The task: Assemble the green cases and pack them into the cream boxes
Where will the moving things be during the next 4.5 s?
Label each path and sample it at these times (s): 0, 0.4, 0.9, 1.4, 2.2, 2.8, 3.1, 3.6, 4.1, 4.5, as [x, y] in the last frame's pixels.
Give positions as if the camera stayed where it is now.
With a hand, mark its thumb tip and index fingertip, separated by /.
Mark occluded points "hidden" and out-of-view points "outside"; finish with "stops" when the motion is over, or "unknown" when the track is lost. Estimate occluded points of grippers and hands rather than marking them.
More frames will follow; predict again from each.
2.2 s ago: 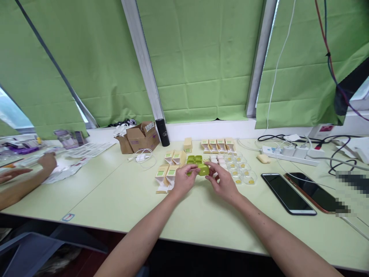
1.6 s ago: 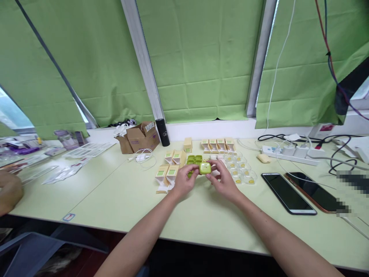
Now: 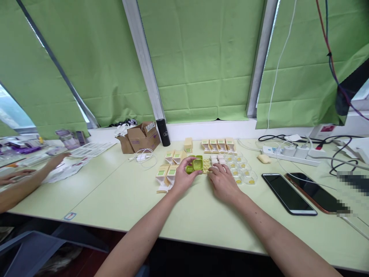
green case base: [198, 165] [199, 166] [198, 166] [198, 166] [199, 167] [200, 167] [201, 167] [203, 170] [204, 172] [204, 173]
small gold ring: hidden hidden hidden [212, 167] [219, 164] [212, 164] [212, 165] [210, 167] [207, 170] [207, 171]
left hand: [201, 171]/[195, 160] [203, 172]/[196, 161] [202, 171]/[195, 161] [201, 171]/[195, 160] [204, 173]/[198, 160] [203, 174]/[200, 160] [204, 174]/[200, 161] [205, 176]/[203, 164] [208, 178]/[206, 165] [209, 180]/[206, 166]
right hand: [215, 182]/[208, 178] [213, 181]/[208, 179] [214, 177]/[207, 177] [213, 168]/[212, 166] [220, 159]/[222, 166] [214, 165]/[215, 162] [212, 166]/[213, 164] [210, 170]/[209, 167] [211, 172]/[207, 172] [211, 173]/[208, 174]

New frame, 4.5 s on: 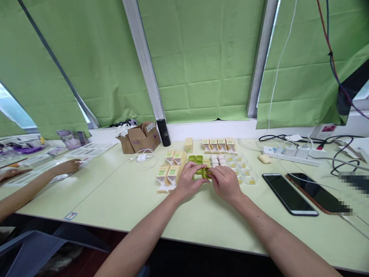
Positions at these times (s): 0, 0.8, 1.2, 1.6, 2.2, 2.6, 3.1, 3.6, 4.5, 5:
left hand: [209, 180]/[207, 166] [210, 182]/[207, 167] [210, 182]/[207, 167] [210, 182]/[208, 167] [210, 181]/[207, 165] [201, 170]/[203, 169] [204, 171]/[203, 172] stops
right hand: [211, 173]/[208, 174] [211, 174]/[207, 177] [210, 174]/[208, 178] [211, 175]/[207, 176] [211, 178]/[204, 165] stops

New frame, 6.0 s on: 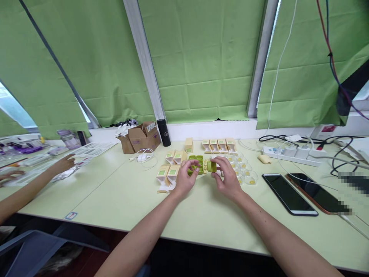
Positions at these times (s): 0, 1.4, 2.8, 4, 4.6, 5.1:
green case base: [213, 166] [205, 169] [206, 169] [207, 170] [198, 162] [197, 163]
left hand: [199, 168]/[199, 163] [205, 175]/[206, 165] [207, 175]/[205, 164] [207, 176]/[208, 165] [202, 169]/[196, 158] [201, 171]/[194, 158]
right hand: [215, 173]/[210, 161] [211, 175]/[201, 169] [211, 174]/[203, 170] [212, 165]/[212, 174] [223, 166]/[220, 165] [219, 175]/[216, 171]

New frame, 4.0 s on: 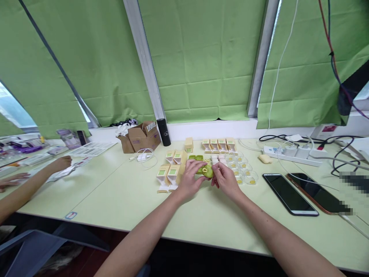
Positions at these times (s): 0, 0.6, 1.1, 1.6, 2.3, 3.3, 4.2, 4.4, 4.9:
green case base: [207, 170] [199, 162] [197, 163] [197, 164] [199, 167] [199, 167] [202, 169] stops
white plastic insert: hidden [218, 173] [216, 172] [214, 167] [215, 163] [216, 167] [211, 169] stops
left hand: [207, 176]/[208, 165] [202, 169]/[196, 158] [201, 171]/[194, 158] [202, 172]/[194, 160] [204, 175]/[196, 162] [204, 175]/[197, 162] [205, 176]/[202, 164] stops
right hand: [212, 165]/[212, 174] [223, 166]/[220, 164] [219, 174]/[216, 171] [215, 169]/[215, 165] [218, 162]/[217, 164] [212, 167]/[213, 166] [208, 169]/[208, 168] stops

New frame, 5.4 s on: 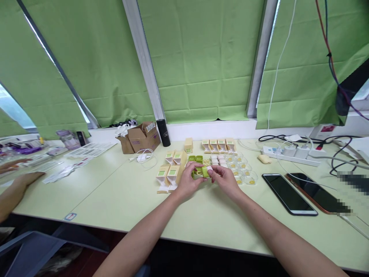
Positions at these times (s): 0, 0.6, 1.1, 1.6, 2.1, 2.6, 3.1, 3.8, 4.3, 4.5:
green case base: [205, 172] [206, 168] [205, 164] [204, 166] stops
left hand: [207, 179]/[204, 167] [207, 174]/[208, 161] [205, 172]/[204, 159] [206, 170]/[206, 160] [208, 172]/[205, 163] [209, 172]/[200, 166] [209, 171]/[199, 165] [210, 172]/[203, 164] stops

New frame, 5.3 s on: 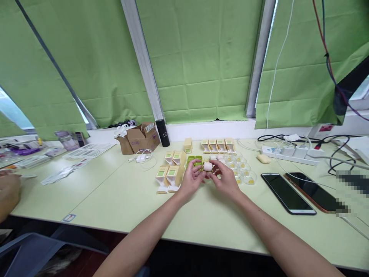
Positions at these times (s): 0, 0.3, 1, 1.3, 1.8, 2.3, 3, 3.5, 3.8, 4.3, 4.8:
green case base: [206, 168] [208, 163] [212, 166] [208, 163] [203, 160] [200, 158] stops
white plastic insert: [208, 166] [212, 161] [209, 162] [208, 162] [206, 162] [203, 161] [200, 159] [201, 160] stops
clear case lid with gold label: hidden hidden hidden hidden [233, 176] [212, 181] [217, 163] [214, 166] [214, 164] [209, 168] [207, 170]
left hand: [207, 172]/[201, 163] [199, 168]/[200, 168] [212, 171]/[215, 160] [209, 167]/[206, 160] [203, 161]/[203, 159] [201, 160]/[200, 158] [196, 157]/[198, 161] [198, 158]/[199, 163] stops
right hand: [209, 172]/[208, 163] [211, 165]/[212, 159] [222, 156]/[217, 167] [223, 156]/[221, 165] [236, 181]/[237, 178] [215, 186]/[214, 182] [221, 161]/[214, 158] [218, 164]/[212, 158] [217, 163]/[213, 160] [208, 176]/[209, 159] [206, 173]/[206, 162]

